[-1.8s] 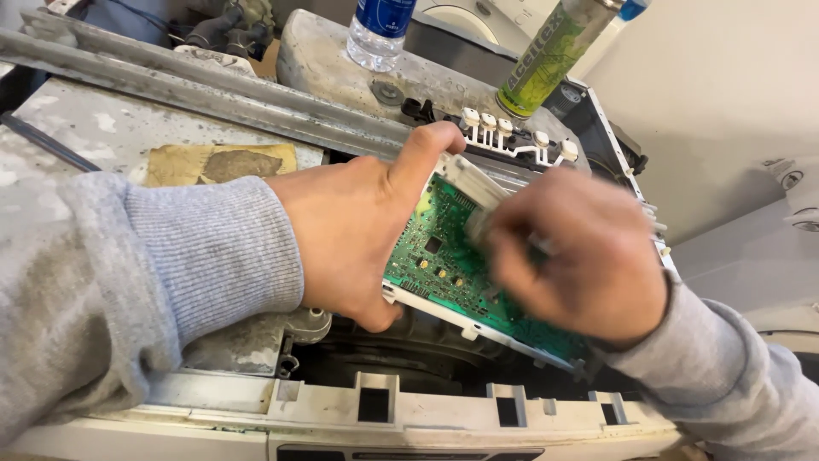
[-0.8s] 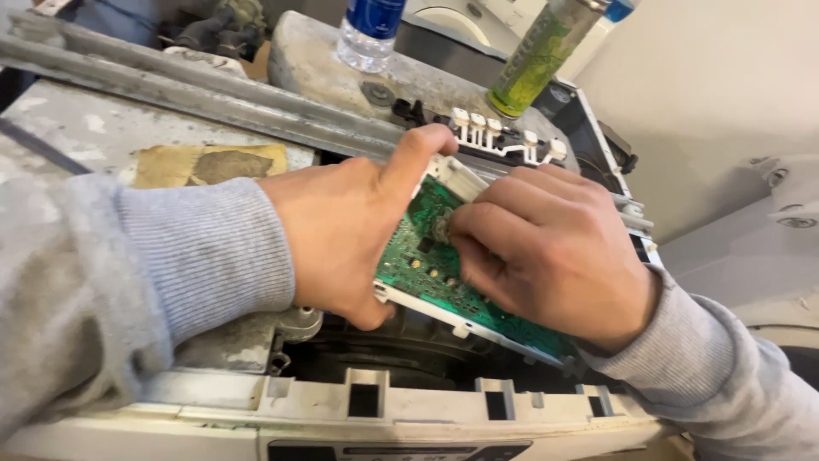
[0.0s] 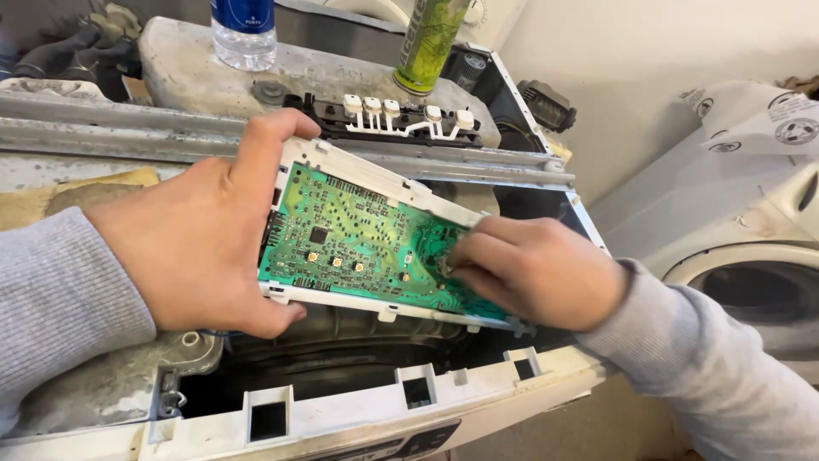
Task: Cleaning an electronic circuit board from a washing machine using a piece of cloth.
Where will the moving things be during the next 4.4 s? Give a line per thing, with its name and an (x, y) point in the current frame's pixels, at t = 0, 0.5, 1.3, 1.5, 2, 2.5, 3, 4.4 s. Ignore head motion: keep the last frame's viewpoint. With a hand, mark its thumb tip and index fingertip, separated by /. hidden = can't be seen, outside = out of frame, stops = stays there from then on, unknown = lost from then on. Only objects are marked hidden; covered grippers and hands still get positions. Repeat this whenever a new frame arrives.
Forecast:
green circuit board in white plastic frame: (397, 246) (392, 244) (393, 243) (390, 243) (394, 247) (388, 247) (394, 233) (383, 227)
small grey frayed cloth: (448, 264) (473, 212) (383, 288) (391, 298) (421, 274) (455, 248) (559, 154) (506, 243)
left hand: (307, 310)/(310, 128) (308, 310)/(309, 127) (305, 308)/(317, 131) (305, 309)/(320, 129) (309, 313)/(320, 130) (305, 303)/(318, 129) (310, 291)/(296, 107) (315, 283)/(304, 102)
right hand: (464, 279)/(465, 263) (480, 235)/(489, 224) (420, 313)/(398, 292) (425, 323)/(400, 303) (420, 318)/(422, 303) (465, 249)/(468, 248) (583, 157)/(590, 145) (515, 261)/(512, 250)

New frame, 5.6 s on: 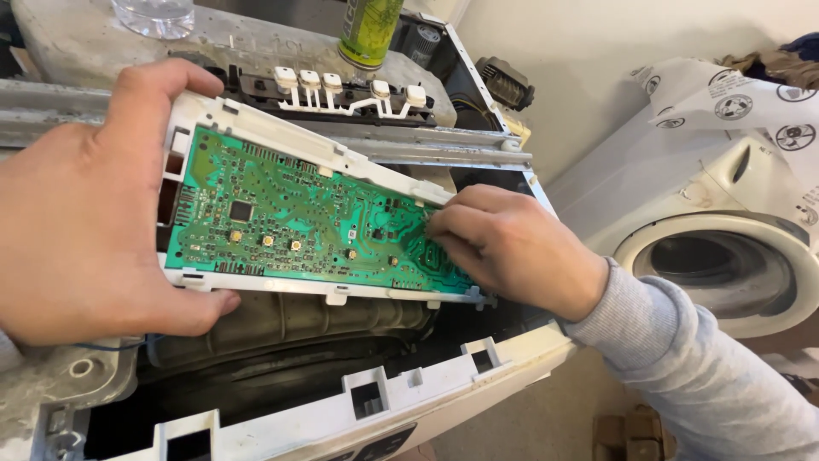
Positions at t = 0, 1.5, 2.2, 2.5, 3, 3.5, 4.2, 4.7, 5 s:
small grey frayed cloth: hidden hidden hidden (433, 259) (400, 279) (472, 242) (468, 229) (454, 224) (474, 216)
right hand: (447, 246)/(439, 231) (419, 263)/(414, 244) (433, 285)/(425, 272) (458, 264)/(448, 258) (430, 300)/(414, 287) (499, 247)/(491, 240) (476, 243)/(475, 230) (463, 233)/(463, 223) (459, 234)/(458, 222)

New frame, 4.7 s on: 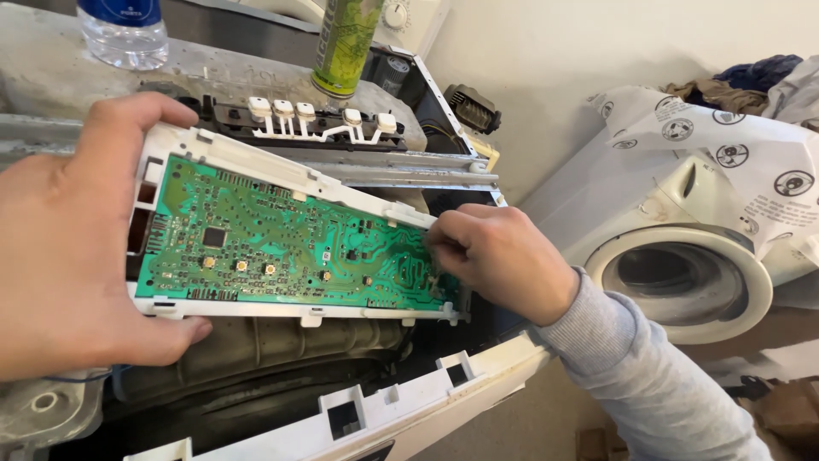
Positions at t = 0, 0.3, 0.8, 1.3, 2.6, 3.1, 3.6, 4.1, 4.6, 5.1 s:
green circuit board in white plastic frame: (299, 243) (301, 244) (298, 244) (299, 244) hidden hidden (276, 245) (290, 238) stops
small grey frayed cloth: (430, 243) (449, 235) (481, 221) hidden hidden (497, 274) (436, 244) (424, 250) stops
right hand: (440, 252)/(439, 241) (436, 253)/(434, 241) (491, 222)/(495, 211) (463, 283)/(456, 273) (649, 386)/(640, 390) (519, 274)/(516, 258) (448, 260)/(441, 246) (449, 269)/(427, 250) (445, 270)/(429, 250) (450, 272)/(437, 255)

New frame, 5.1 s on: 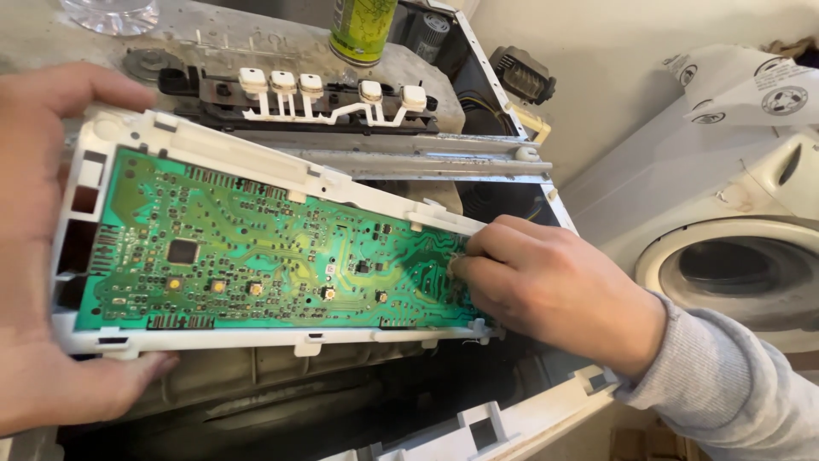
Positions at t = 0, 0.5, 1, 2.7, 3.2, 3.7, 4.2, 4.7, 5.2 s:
green circuit board in white plastic frame: (282, 254) (285, 250) (281, 249) (288, 252) (287, 260) (295, 258) (302, 262) (303, 271) (299, 262)
small grey frayed cloth: (454, 268) (447, 267) (446, 261) (466, 264) (618, 156) (560, 174) (541, 187) stops
left hand: (183, 332)/(137, 90) (175, 332)/(143, 87) (168, 339)/(131, 91) (210, 324)/(156, 104) (167, 339)/(140, 109) (162, 331)/(122, 92) (153, 339)/(117, 96) (169, 337)/(120, 91) (168, 336)/(147, 114)
right hand: (480, 293)/(465, 272) (476, 292)/(460, 272) (477, 285)/(453, 265) (494, 298)/(482, 278) (627, 157)/(637, 152) (581, 162)/(585, 147) (556, 174)/(556, 166) stops

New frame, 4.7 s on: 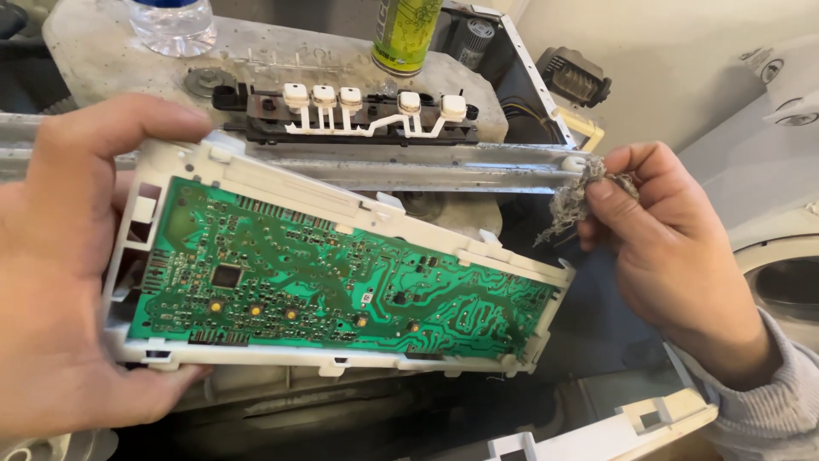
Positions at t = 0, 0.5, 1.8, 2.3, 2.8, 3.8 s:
green circuit board in white plastic frame: (339, 279) (336, 270) (318, 246) (326, 241) (327, 249) (342, 279)
small grey frayed cloth: (582, 196) (583, 200) (596, 174) (564, 269) (540, 285) hidden
left hand: (218, 337)/(180, 113) (217, 336)/(202, 132) (186, 316)/(175, 106) (201, 311)/(183, 96) (206, 318)/(188, 103) (210, 342)/(219, 99)
right hand: (599, 182)/(602, 175) (602, 181)/(605, 174) (620, 155)/(621, 146) (583, 275)/(573, 257) (539, 303)/(537, 286) (476, 153)/(480, 151)

